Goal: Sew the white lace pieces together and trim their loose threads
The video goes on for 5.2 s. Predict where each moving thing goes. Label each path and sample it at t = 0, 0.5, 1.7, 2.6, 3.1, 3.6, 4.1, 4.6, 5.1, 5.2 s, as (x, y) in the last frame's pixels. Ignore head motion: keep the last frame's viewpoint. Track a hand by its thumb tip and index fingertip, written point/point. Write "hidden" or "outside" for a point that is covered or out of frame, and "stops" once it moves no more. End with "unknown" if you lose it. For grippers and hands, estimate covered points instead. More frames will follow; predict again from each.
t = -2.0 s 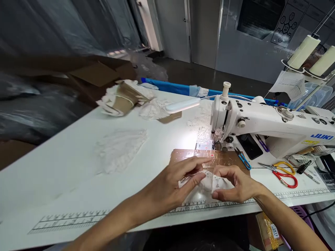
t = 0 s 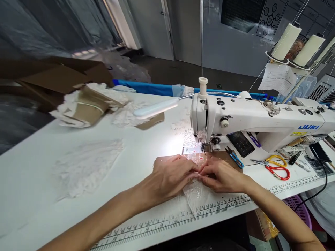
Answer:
white lace piece: (194, 194) (161, 192) (186, 156) (186, 161) (186, 161) stops
left hand: (196, 173)/(195, 174) (183, 157)/(175, 168) (187, 166)/(183, 173) (193, 166)/(196, 171) (194, 168)/(196, 170) (195, 168)/(198, 168) (196, 168)/(195, 172) (195, 170)/(196, 162) stops
right hand: (195, 182)/(198, 186) (182, 175)/(186, 178) (206, 170)/(196, 150) (207, 173)/(196, 173) (211, 167)/(196, 168) (206, 166)/(197, 160) (210, 165)/(198, 157) (210, 171)/(198, 170) stops

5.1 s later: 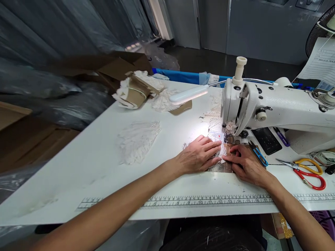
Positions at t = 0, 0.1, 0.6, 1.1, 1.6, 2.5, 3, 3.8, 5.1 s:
white lace piece: (214, 149) (213, 149) (213, 149) (214, 149) (214, 149) (213, 146) (213, 144) (214, 142) (214, 134)
left hand: (220, 158)/(220, 150) (220, 158)/(220, 150) (220, 157)/(221, 150) (222, 158)/(221, 150) (222, 155)/(221, 149) (219, 149)/(221, 145) (219, 149)/(221, 145) (220, 148)/(222, 145) (221, 146)/(220, 149)
right hand: (231, 162)/(221, 159) (231, 162)/(221, 159) (233, 162)/(220, 159) (232, 162)/(220, 158) (232, 162)/(221, 158) (230, 159)/(219, 152) (229, 159)/(220, 151) (229, 159)/(220, 152) (234, 150)/(232, 152)

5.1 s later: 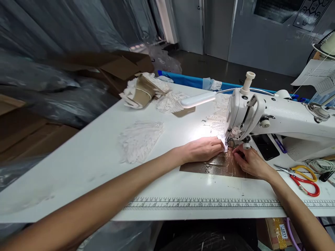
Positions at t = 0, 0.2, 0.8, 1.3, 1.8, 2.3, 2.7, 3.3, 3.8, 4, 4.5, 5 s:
blue thread snips: (258, 160) (258, 160) (258, 160) (258, 160) (258, 160) (258, 160) (258, 160) (257, 160) (230, 144) (231, 146) (230, 145) (237, 174)
left hand: (222, 150)/(221, 153) (220, 139)/(219, 144) (223, 150)/(219, 153) (224, 151)/(220, 154) (223, 152)/(221, 154) (224, 151)/(221, 153) (220, 149)/(224, 153) (224, 146)/(224, 139) (222, 144)/(224, 136) (221, 143)/(224, 133) (221, 143)/(224, 133) (217, 133)/(216, 120)
right hand: (234, 154)/(232, 156) (230, 155)/(225, 151) (229, 161)/(222, 154) (230, 160)/(223, 156) (238, 151)/(231, 151) (238, 151)/(229, 151) (276, 160)/(267, 155) (256, 159)/(255, 162) (229, 146)/(232, 148) (227, 147)/(230, 145) (224, 144)/(229, 145) (233, 178)/(234, 171)

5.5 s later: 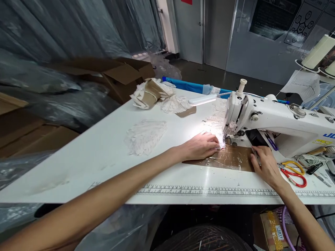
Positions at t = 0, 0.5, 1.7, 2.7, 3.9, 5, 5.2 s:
white lace piece: (214, 139) (214, 139) (214, 139) (215, 140) (215, 136) (214, 133) (215, 131)
left hand: (216, 150)/(218, 150) (220, 146)/(218, 148) (221, 146)/(220, 148) (219, 149)/(220, 150) (217, 150)/(219, 149) (217, 146)/(221, 141) (218, 145)/(222, 138)
right hand: (251, 154)/(249, 148) (225, 155)/(221, 149) (226, 154)/(221, 150) (231, 149)/(223, 145) (225, 152)/(220, 146) (232, 141)/(233, 149) (234, 141)/(234, 148)

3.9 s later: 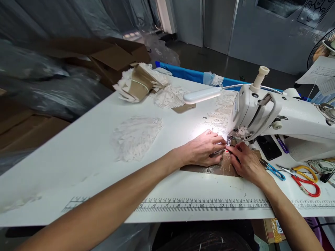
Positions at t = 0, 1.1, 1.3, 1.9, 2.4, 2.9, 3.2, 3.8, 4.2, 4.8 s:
white lace piece: hidden hidden hidden (137, 137) (135, 135) (159, 169) (176, 169) (176, 172) (182, 170) (214, 174)
left hand: (221, 154)/(223, 152) (222, 149)/(225, 142) (223, 148)/(227, 139) (217, 137)/(222, 127) (138, 147)/(139, 144) (161, 154)/(166, 156) (167, 150)/(169, 152) (170, 149)/(169, 154) (178, 151)/(175, 156) (215, 145)/(216, 142)
right hand: (230, 155)/(224, 147) (240, 144)/(240, 152) (241, 144)/(241, 152) (237, 153)/(232, 148) (234, 157)/(230, 151) (234, 157)/(229, 149) (233, 157)/(229, 150) (232, 160)/(224, 157) (229, 165)/(220, 167) (227, 164)/(221, 160)

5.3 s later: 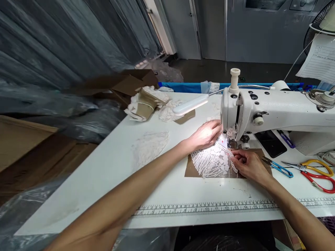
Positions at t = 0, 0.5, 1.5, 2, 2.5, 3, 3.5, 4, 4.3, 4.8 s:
white lace piece: (212, 158) (218, 156) (215, 155) (216, 155) (217, 155) (216, 155) (215, 154) (216, 152) stops
left hand: (219, 132)/(223, 132) (224, 169)/(228, 154) (223, 161)/(225, 163) (224, 159)/(222, 163) (223, 160)/(224, 165) (225, 163)/(224, 165) (224, 162)/(225, 165) (225, 161)/(223, 158) (224, 161)/(225, 157) (223, 154)/(226, 150)
right hand: (231, 157)/(228, 154) (231, 154)/(230, 154) (234, 158)/(228, 157) (232, 158)/(225, 152) (232, 160)/(225, 153) (239, 156)/(230, 151) (234, 167)/(225, 165) (234, 166)/(225, 163) (234, 167)/(225, 163) (233, 165)/(225, 160)

